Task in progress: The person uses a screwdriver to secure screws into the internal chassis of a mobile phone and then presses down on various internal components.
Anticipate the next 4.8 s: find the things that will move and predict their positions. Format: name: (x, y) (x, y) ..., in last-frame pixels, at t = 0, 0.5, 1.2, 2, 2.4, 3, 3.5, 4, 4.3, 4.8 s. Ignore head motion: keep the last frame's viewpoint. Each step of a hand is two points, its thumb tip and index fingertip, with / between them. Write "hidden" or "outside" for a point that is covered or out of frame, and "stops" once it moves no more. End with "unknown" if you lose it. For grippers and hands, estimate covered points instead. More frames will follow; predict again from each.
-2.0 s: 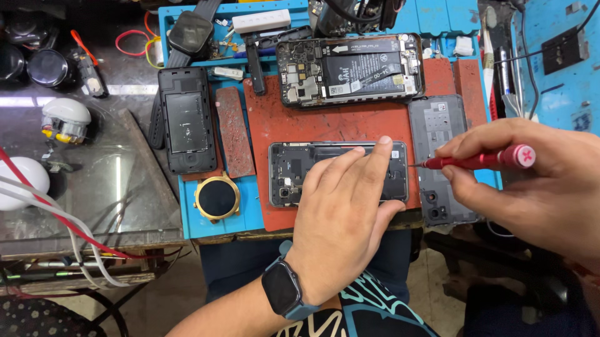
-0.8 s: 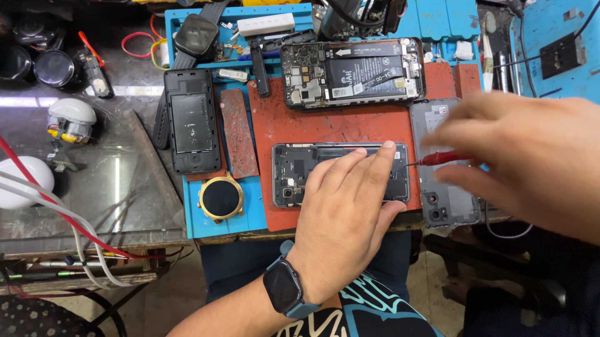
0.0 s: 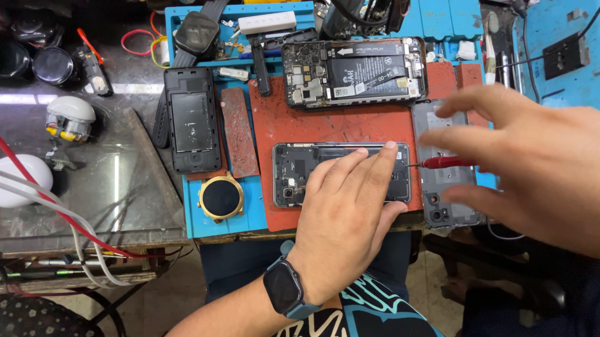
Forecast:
red precision screwdriver: (459, 161) (439, 164) (472, 171) (455, 175) (464, 173) (445, 190) (434, 187) (459, 184) (455, 189) (464, 188)
left hand: (402, 208)/(392, 144) (402, 208)/(392, 144) (403, 205)/(392, 144) (401, 207)/(393, 143) (401, 206)/(394, 144) (393, 201)/(393, 137) (394, 198)/(394, 136) (393, 199)/(395, 137) (394, 197)/(401, 168) (394, 198)/(396, 176)
right hand: (451, 186)/(430, 151) (463, 175)/(448, 172) (440, 179)/(446, 167) (441, 188)/(429, 156) (447, 199)/(441, 155) (443, 199)/(440, 182) (449, 198)/(448, 186) (442, 193)/(439, 173) (448, 201)/(447, 184) (446, 199)/(452, 183)

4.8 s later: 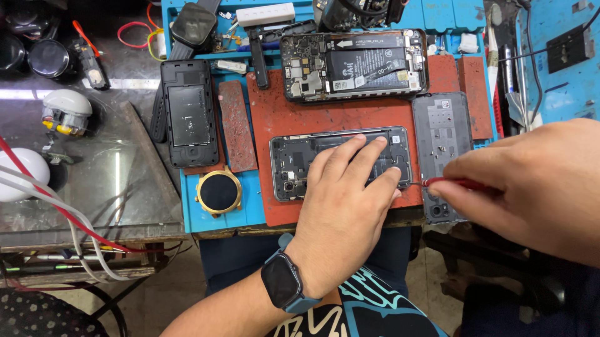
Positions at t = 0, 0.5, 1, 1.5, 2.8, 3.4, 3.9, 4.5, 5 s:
red precision screwdriver: (464, 184) (442, 185) (432, 182) (423, 185) (425, 186) (419, 163) (388, 151) (389, 150) (394, 150)
left hand: (393, 194)/(396, 172) (393, 195)/(394, 171) (394, 194)/(394, 170) (393, 195)/(393, 170) (394, 196)/(394, 170) (389, 187)/(391, 160) (379, 177)/(374, 160) stops
right hand: (446, 196)/(452, 180) (443, 202)/(430, 168) (458, 199)/(438, 184) (446, 201)/(432, 183) (458, 197)/(432, 182) (456, 187)/(451, 109) (406, 204)/(392, 177) (399, 209)/(377, 181) (410, 198)/(418, 178)

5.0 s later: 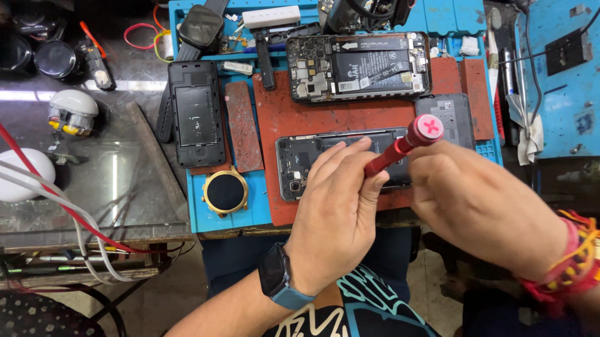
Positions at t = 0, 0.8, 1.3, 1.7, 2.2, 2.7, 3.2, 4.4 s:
red precision screwdriver: (399, 149) (406, 149) (406, 150) (412, 151) (411, 150) (416, 154) (419, 152) (422, 155)
right hand: (413, 197)/(422, 177) (407, 203)/(399, 182) (408, 200)/(403, 181) (459, 167)/(464, 153) (420, 185)/(416, 165) (409, 189)/(407, 167) (439, 166)/(437, 141) (420, 175)/(421, 157)

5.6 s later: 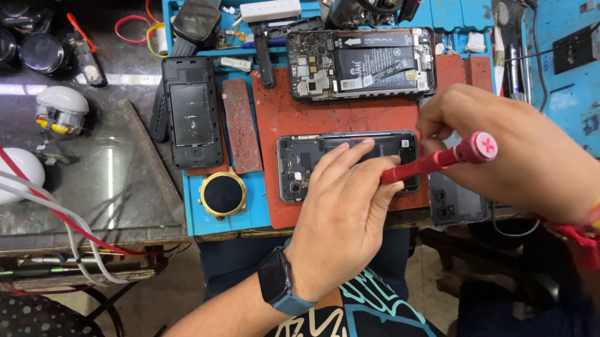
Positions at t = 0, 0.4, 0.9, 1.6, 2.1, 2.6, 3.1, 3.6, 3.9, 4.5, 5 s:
red precision screwdriver: (437, 162) (440, 159) (437, 159) (510, 157) (482, 155) (476, 165) (431, 163) (439, 160) (463, 155) (436, 162) (466, 175)
left hand: (399, 186)/(391, 166) (401, 185)/(389, 170) (397, 185)/(389, 163) (402, 196)/(403, 144) (399, 198)/(403, 149) (396, 197)/(400, 148) (396, 196)/(399, 147) (397, 195)/(400, 146) (396, 194)/(399, 145) (397, 196)/(400, 147) (407, 194)/(409, 160)
right hand: (433, 159)/(433, 128) (424, 143)/(421, 118) (417, 142)/(402, 118) (485, 165)/(495, 142) (454, 167)/(465, 142) (452, 176)/(454, 157) (448, 173)/(448, 166) (447, 175)/(453, 142) (443, 176)/(443, 132) (446, 173)/(438, 157) (454, 201)/(445, 152)

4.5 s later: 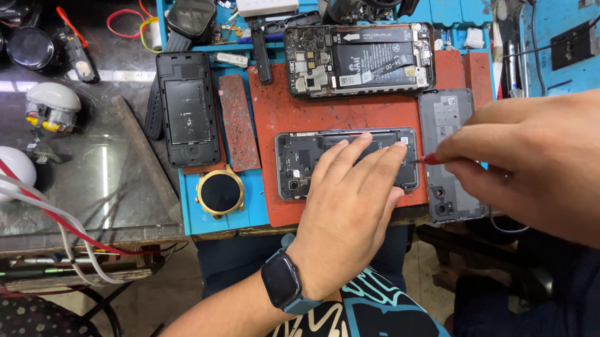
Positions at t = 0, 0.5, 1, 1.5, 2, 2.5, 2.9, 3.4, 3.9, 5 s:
red precision screwdriver: (435, 159) (467, 173) (400, 142) (400, 138) (411, 134) (419, 133) (466, 180) (486, 141) (491, 139) (546, 152)
left hand: (397, 194)/(400, 145) (408, 192)/(409, 158) (385, 179)/(379, 163) (384, 178)/(379, 165) (391, 179)/(383, 166) (391, 179)/(387, 166) (393, 193)/(398, 167) (398, 193)/(397, 142) (396, 191)/(397, 144) (444, 162)/(485, 117)
right hand: (445, 170)/(437, 154) (455, 198)/(445, 150) (415, 180)/(416, 158) (408, 184)/(413, 170) (414, 180)/(408, 164) (460, 161)/(460, 143) (452, 206)/(438, 158) (468, 145)/(492, 117) (472, 144)/(492, 115) (533, 159)/(543, 136)

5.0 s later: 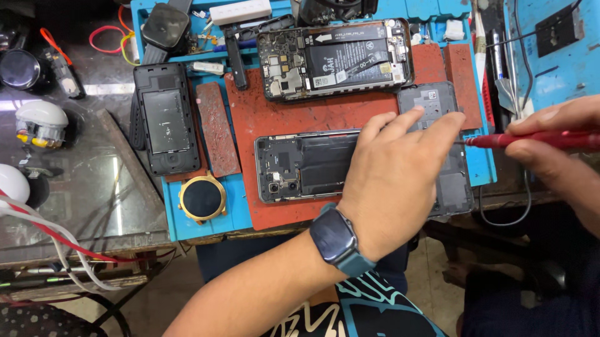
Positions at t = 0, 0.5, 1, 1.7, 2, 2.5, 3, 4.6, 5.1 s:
red precision screwdriver: (534, 141) (464, 182) (463, 184) (467, 187) (494, 179) (546, 169) (492, 130) (458, 108) (507, 73)
left hand: (424, 157)/(460, 110) (339, 210)/(364, 158) (334, 208)/(358, 157) (336, 208)/(358, 156) (369, 201)/(380, 160) (434, 179)/(446, 169) (382, 199)/(381, 175) (362, 202)/(363, 174) (363, 202)/(363, 175)
right hand: (521, 150)/(530, 125) (443, 189)/(451, 158) (440, 191)/(448, 166) (445, 194)/(448, 171) (472, 188)/(479, 155) (526, 180)/(531, 153) (473, 137)/(481, 108) (439, 116)/(457, 86) (470, 97)/(465, 68)

